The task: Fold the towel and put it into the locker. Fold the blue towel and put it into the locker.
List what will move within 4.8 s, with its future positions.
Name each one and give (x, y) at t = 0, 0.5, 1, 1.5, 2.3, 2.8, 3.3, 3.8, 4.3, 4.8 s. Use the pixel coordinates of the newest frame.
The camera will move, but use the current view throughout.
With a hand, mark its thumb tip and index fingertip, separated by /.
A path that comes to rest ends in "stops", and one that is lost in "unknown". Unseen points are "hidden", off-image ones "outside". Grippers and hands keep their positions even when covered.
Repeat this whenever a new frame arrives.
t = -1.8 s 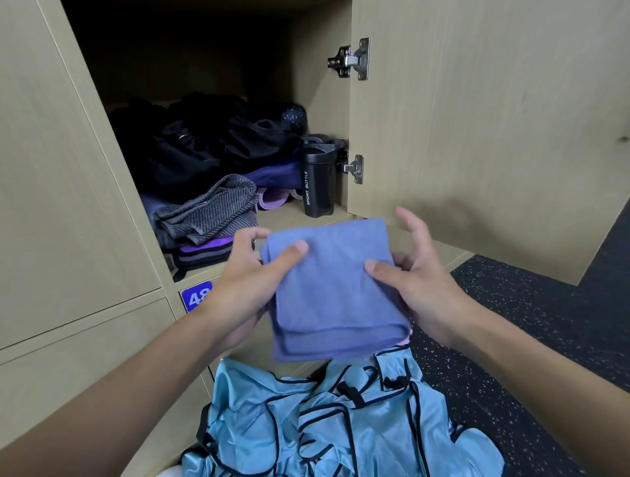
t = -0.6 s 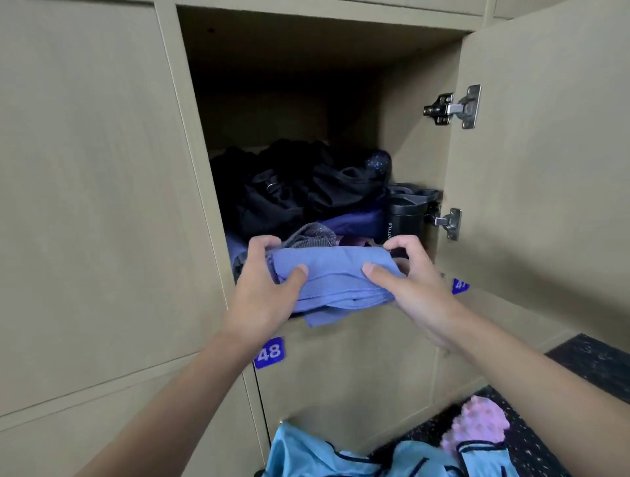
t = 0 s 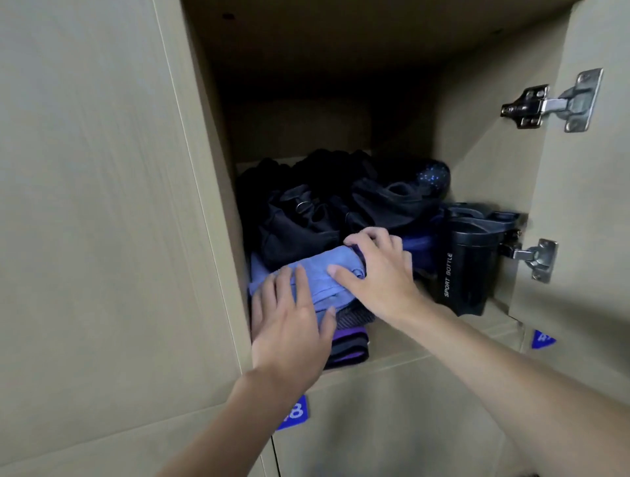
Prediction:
left hand: (328, 305)/(295, 283) (324, 305)/(313, 281) (322, 307)/(311, 280) (320, 308)/(311, 282) (329, 300)/(303, 253) (332, 301)/(301, 249) (402, 471)/(402, 424) outside outside outside
right hand: (331, 268)/(341, 245) (315, 253)/(328, 214) (290, 250)/(302, 225) (300, 238)/(311, 209) (328, 267)/(330, 247) (338, 273)/(354, 232) (426, 453)/(436, 412) outside outside outside

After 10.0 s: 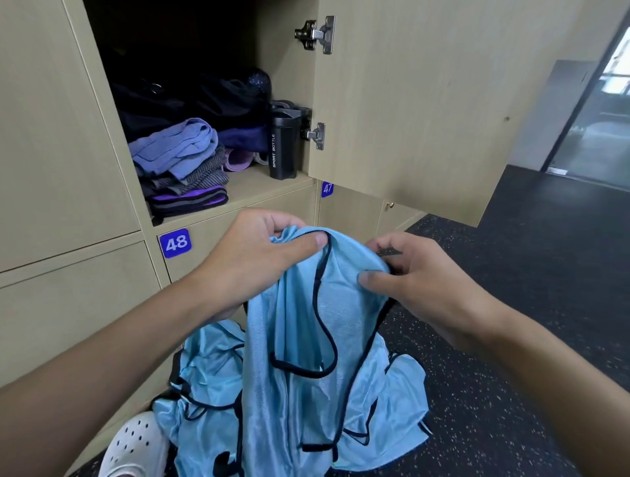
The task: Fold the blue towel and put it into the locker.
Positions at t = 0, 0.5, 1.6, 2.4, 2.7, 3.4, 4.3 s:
light blue black-trimmed sports bib: (305, 349) (314, 362) (300, 368) (309, 351) (306, 365) (319, 347) (326, 324)
left hand: (323, 237)/(320, 251) (342, 278)/(331, 274) (358, 281)/(344, 256) (307, 231)/(320, 233) (310, 222)/(332, 217) (292, 223)/(314, 216) (300, 187)/(291, 155)
right hand: (354, 277)/(356, 259) (365, 243)/(368, 238) (362, 270)/(333, 254) (359, 258)/(363, 270) (337, 284)/(328, 280) (346, 234)/(352, 253) (357, 216)/(379, 165)

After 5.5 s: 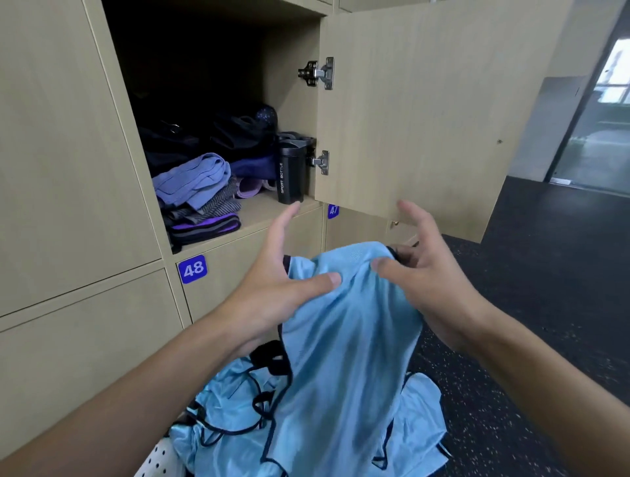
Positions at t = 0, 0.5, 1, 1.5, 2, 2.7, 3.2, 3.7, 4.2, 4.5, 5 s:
light blue black-trimmed sports bib: (345, 359) (344, 344) (355, 338) (353, 337) (351, 340) (334, 340) (355, 345) (338, 348) (358, 368) (333, 357) (330, 344)
left hand: (343, 268)/(306, 191) (331, 249)/(286, 193) (327, 263)/(292, 183) (321, 267)/(285, 180) (325, 267)/(279, 190) (300, 249)/(261, 198) (309, 287)/(312, 251) (294, 272)/(283, 281) (314, 275)/(307, 289) (347, 286)/(331, 256) (307, 220)/(278, 220)
right hand: (369, 258)/(393, 196) (363, 257)/(399, 188) (379, 234)/(427, 181) (363, 245)/(407, 187) (349, 265)/(395, 194) (357, 273)/(397, 204) (377, 259)/(381, 237) (376, 284)/(384, 288) (378, 284)/(397, 294) (346, 295)/(326, 283) (319, 314)/(351, 228)

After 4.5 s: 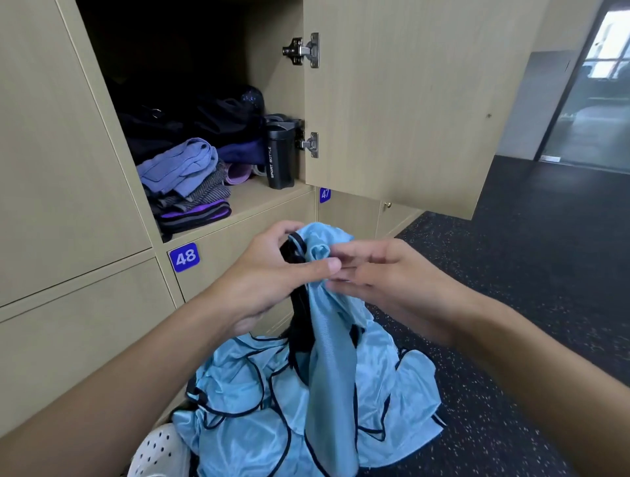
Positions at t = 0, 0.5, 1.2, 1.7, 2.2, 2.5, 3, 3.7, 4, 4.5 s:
light blue black-trimmed sports bib: (327, 334) (324, 322) (315, 301) (336, 290) (335, 258) (336, 259) (321, 273) (280, 192) (271, 182) (248, 187)
left hand: (338, 264)/(322, 236) (295, 199)/(267, 202) (329, 265)/(327, 237) (342, 265)/(305, 180) (324, 237)/(260, 156) (329, 246)/(270, 136) (312, 306)/(303, 226) (277, 202)/(265, 173) (261, 171)/(246, 127) (242, 197)/(228, 186)
right hand: (338, 273)/(317, 262) (311, 293)/(341, 206) (326, 296)/(334, 218) (340, 260)/(364, 209) (335, 281)/(367, 169) (329, 295)/(354, 195) (322, 279)/(319, 247) (281, 182)/(283, 156) (273, 170)/(282, 150) (255, 175)/(262, 166)

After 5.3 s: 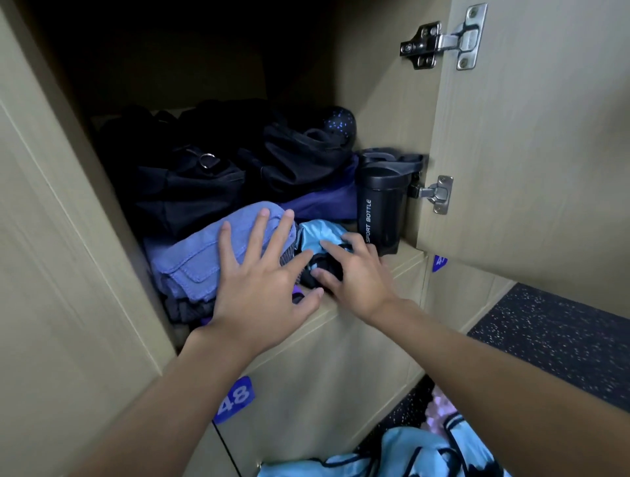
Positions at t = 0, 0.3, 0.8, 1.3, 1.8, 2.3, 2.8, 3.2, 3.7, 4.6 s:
light blue black-trimmed sports bib: (433, 462) (433, 462) (433, 462) (433, 462) outside outside outside outside outside outside
left hand: (315, 287)/(302, 253) (328, 303)/(316, 263) outside outside outside outside outside outside outside outside
right hand: (313, 269)/(322, 238) (333, 297)/(344, 256) outside/(395, 473) outside outside/(492, 471) outside outside outside outside outside

